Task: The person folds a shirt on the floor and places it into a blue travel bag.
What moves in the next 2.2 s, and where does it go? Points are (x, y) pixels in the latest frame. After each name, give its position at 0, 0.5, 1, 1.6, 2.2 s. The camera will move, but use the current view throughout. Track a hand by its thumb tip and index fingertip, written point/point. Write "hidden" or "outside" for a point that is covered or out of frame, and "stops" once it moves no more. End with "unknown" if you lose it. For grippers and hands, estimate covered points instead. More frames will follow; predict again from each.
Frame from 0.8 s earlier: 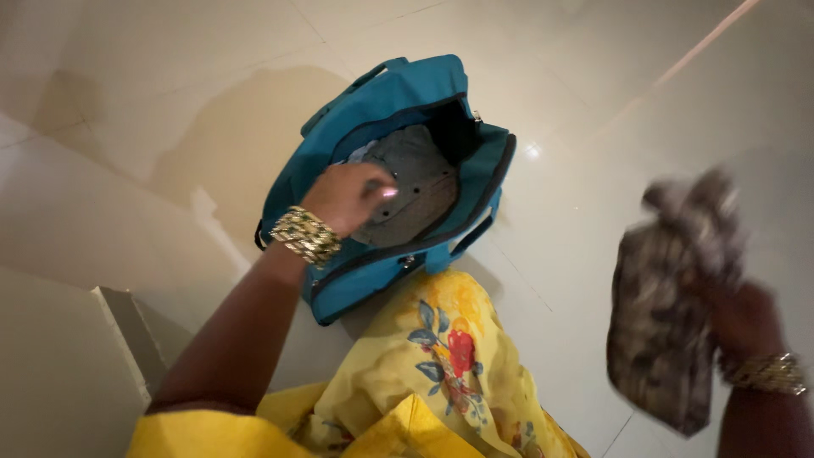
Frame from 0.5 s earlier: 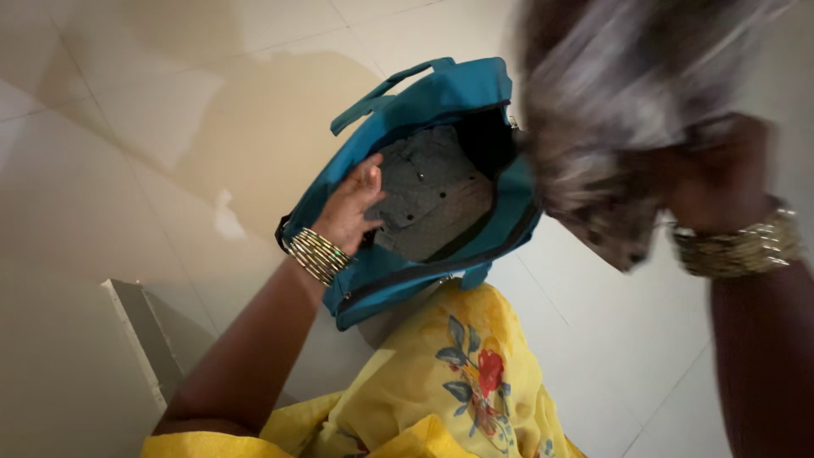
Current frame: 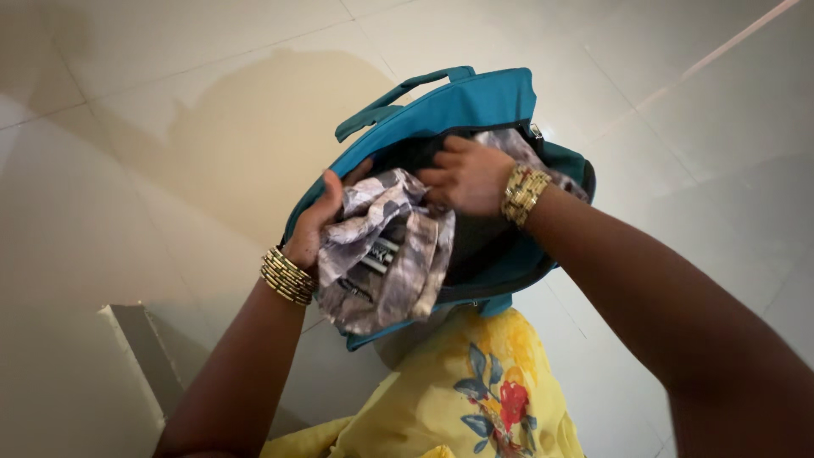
grey-brown patterned shirt: (404, 239) (434, 219) (428, 228) (426, 223) (409, 204)
left hand: (317, 167)/(378, 163) (395, 239)/(374, 182) (421, 215)/(423, 205) (410, 198)/(414, 183) (400, 168)/(406, 141)
right hand: (448, 197)/(447, 193) (445, 247)/(429, 230) (439, 271)/(434, 259) (424, 286)/(396, 254) (434, 225)/(434, 208)

